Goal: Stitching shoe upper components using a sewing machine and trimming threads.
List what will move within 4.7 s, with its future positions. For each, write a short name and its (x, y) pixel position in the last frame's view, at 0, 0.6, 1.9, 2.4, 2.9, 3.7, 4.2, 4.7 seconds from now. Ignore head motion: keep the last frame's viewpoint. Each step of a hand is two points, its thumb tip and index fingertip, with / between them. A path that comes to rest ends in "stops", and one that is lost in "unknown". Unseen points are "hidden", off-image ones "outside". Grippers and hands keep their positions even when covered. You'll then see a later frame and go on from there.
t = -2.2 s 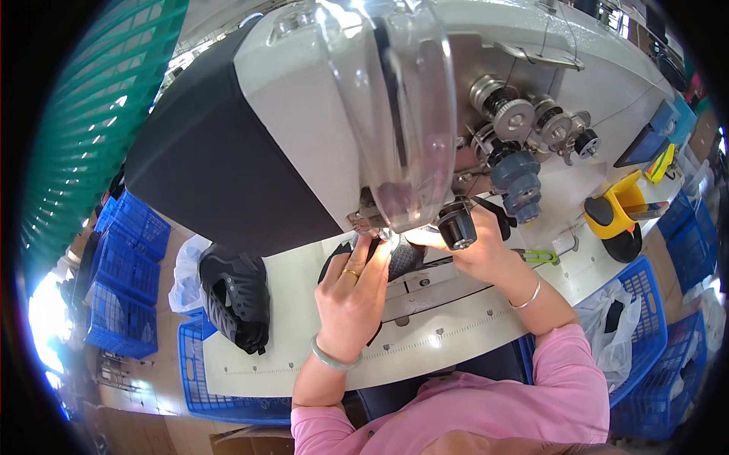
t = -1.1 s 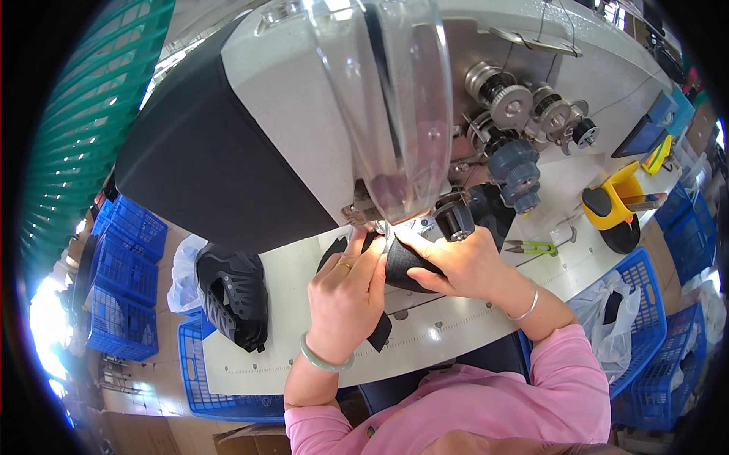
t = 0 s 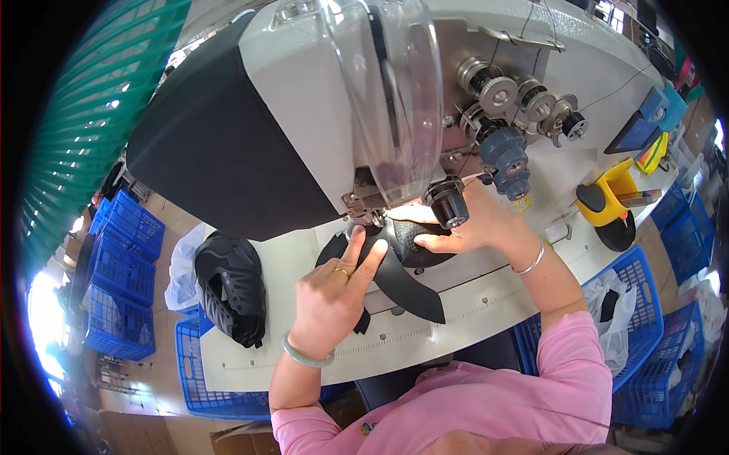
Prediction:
black shoe upper with toe cap: (412, 243) (413, 252) (415, 253) (412, 251) (413, 256) (413, 254) (409, 255) (399, 256)
left hand: (356, 272)/(381, 246) (367, 262)/(378, 239) (369, 259)/(382, 238) (368, 251)/(371, 236) (370, 261)/(380, 242) (373, 258)/(383, 242) (371, 259)/(381, 239) (369, 248)/(367, 232)
right hand: (421, 241)/(429, 220) (419, 256)/(400, 240) (426, 252)/(407, 242) (422, 252)/(399, 245) (417, 249)/(403, 233) (419, 260)/(401, 239) (420, 256)/(402, 234) (415, 271)/(397, 251)

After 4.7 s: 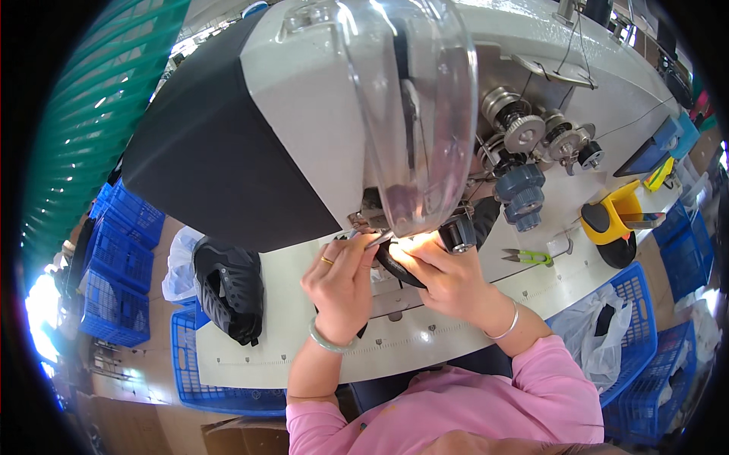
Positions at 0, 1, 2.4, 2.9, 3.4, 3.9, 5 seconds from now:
black shoe upper with toe cap: (401, 264) (409, 270) (413, 284) (407, 281) (408, 277) (391, 263) (404, 265)
left hand: (371, 254)/(371, 239) (369, 279)/(384, 256) (367, 276)/(380, 259) (366, 277)/(383, 255) (365, 274)/(383, 251) (372, 254)/(369, 245) (369, 272)/(379, 253)
right hand: (416, 279)/(399, 259) (418, 276)/(400, 261) (404, 290)/(403, 277) (401, 290)/(400, 277) (400, 286)/(397, 273) (393, 280)/(390, 260) (412, 281)/(414, 276)

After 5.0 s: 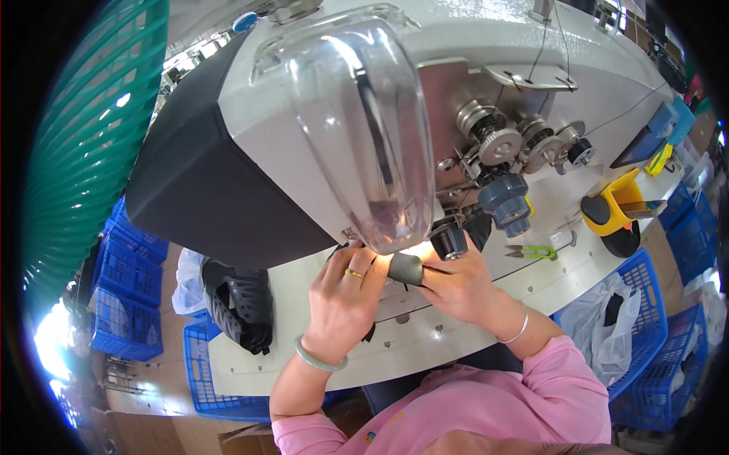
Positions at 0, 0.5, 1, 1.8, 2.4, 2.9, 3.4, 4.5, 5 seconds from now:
black shoe upper with toe cap: (406, 268) (403, 267) (402, 245) (401, 267) (402, 249) (399, 260) (406, 258) (405, 274) (403, 278)
left hand: (372, 277)/(381, 259) (372, 275)/(379, 253) (372, 255)/(374, 244) (373, 274)/(381, 255) (367, 268)/(372, 248) (373, 278)/(381, 255) (374, 274)/(376, 254) (368, 259)/(367, 247) (373, 266)/(380, 254)
right hand: (416, 284)/(416, 279) (412, 285)/(412, 278) (398, 283)/(385, 263) (422, 276)/(408, 277) (410, 285)/(401, 276) (416, 284)/(406, 278) (429, 261)/(424, 239) (412, 270)/(408, 245) (410, 268)/(403, 234)

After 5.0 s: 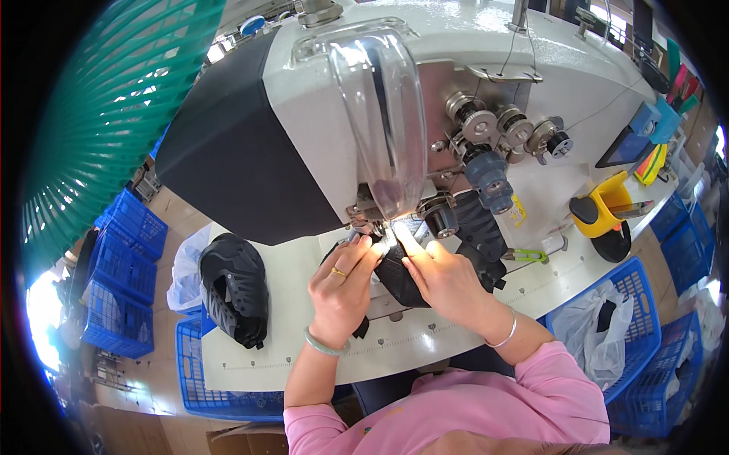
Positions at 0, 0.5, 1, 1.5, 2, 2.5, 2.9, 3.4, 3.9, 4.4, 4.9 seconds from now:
black shoe upper with toe cap: (399, 273) (397, 266) (400, 259) (413, 250) (386, 240) (371, 233) (373, 224) (248, 240) (398, 329) (409, 337) (390, 337)
left hand: (369, 260)/(377, 248) (371, 249)/(373, 238) (373, 250)/(373, 241) (363, 251)/(364, 241) (354, 225)/(351, 223) (344, 218)/(342, 214) (343, 218)/(343, 208) (215, 205)/(213, 198) (370, 287)/(369, 310) (386, 303)/(396, 304) (350, 308)/(358, 295)
right hand: (405, 265)/(400, 231) (400, 249)/(409, 241) (401, 236)/(417, 233) (401, 228)/(392, 203) (421, 249)/(400, 221) (411, 237)/(401, 222) (424, 223)/(418, 211) (415, 253)/(402, 233) (388, 292)/(384, 301) (403, 274)/(402, 299) (381, 277)/(371, 283)

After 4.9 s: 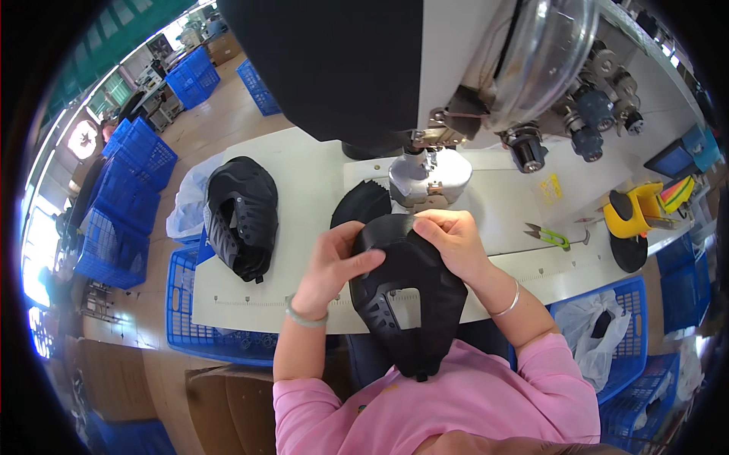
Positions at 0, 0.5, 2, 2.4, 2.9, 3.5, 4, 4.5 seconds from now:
black shoe upper with toe cap: (408, 290) (243, 219) stops
black shoe upper with toe cap: hidden hidden hidden hidden (245, 191) (421, 314) (424, 317) (426, 316)
left hand: (373, 250)/(383, 238) (209, 178)/(195, 179) (377, 222)/(363, 193) (367, 150)/(358, 136) (220, 214)/(230, 191) (394, 329)/(347, 259) (423, 337)/(382, 269) (424, 338)/(385, 267)
right hand: (413, 222)/(399, 227) (404, 273)/(388, 275) (640, 239)/(643, 245) (557, 275)/(558, 269) (499, 292)/(496, 280) (465, 301)/(442, 296) (474, 311)/(451, 305) (474, 319)/(452, 309)

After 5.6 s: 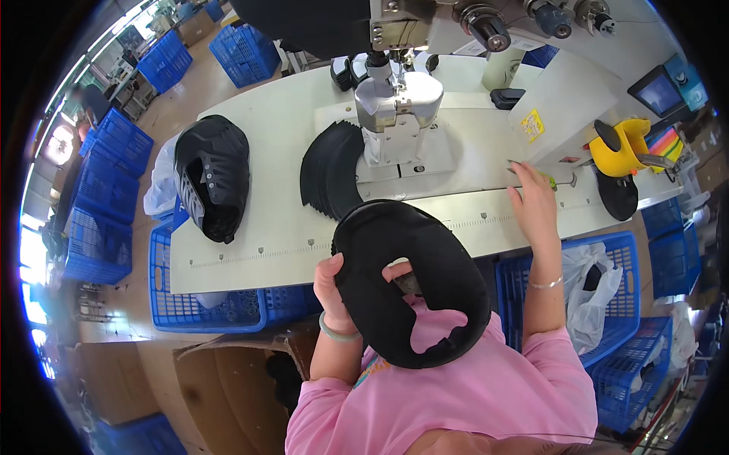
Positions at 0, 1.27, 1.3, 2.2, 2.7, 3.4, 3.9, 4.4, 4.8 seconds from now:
black shoe upper with toe cap: (410, 282) (418, 308) (421, 316) (430, 342) (412, 334) (400, 351) (399, 355) stops
green thread snips: (544, 180) (430, 263) (434, 266) (470, 274) (467, 308) (439, 343) (437, 344) (431, 339) (438, 344)
left hand: (331, 257)/(374, 222) (384, 255)/(378, 245) (384, 258)/(377, 250) (402, 292)/(416, 308) (369, 333)/(386, 313) (361, 366)/(388, 301) (355, 373)/(382, 312) (357, 373)/(390, 315) (352, 370)/(387, 313)
right hand: (511, 187)/(511, 168) (417, 257)/(429, 250) (419, 259)/(431, 252) (440, 292)/(446, 290) (451, 319)/(467, 295) (435, 346)/(452, 339) (431, 347)/(449, 341) (427, 344)/(446, 341) (432, 347)/(451, 342)

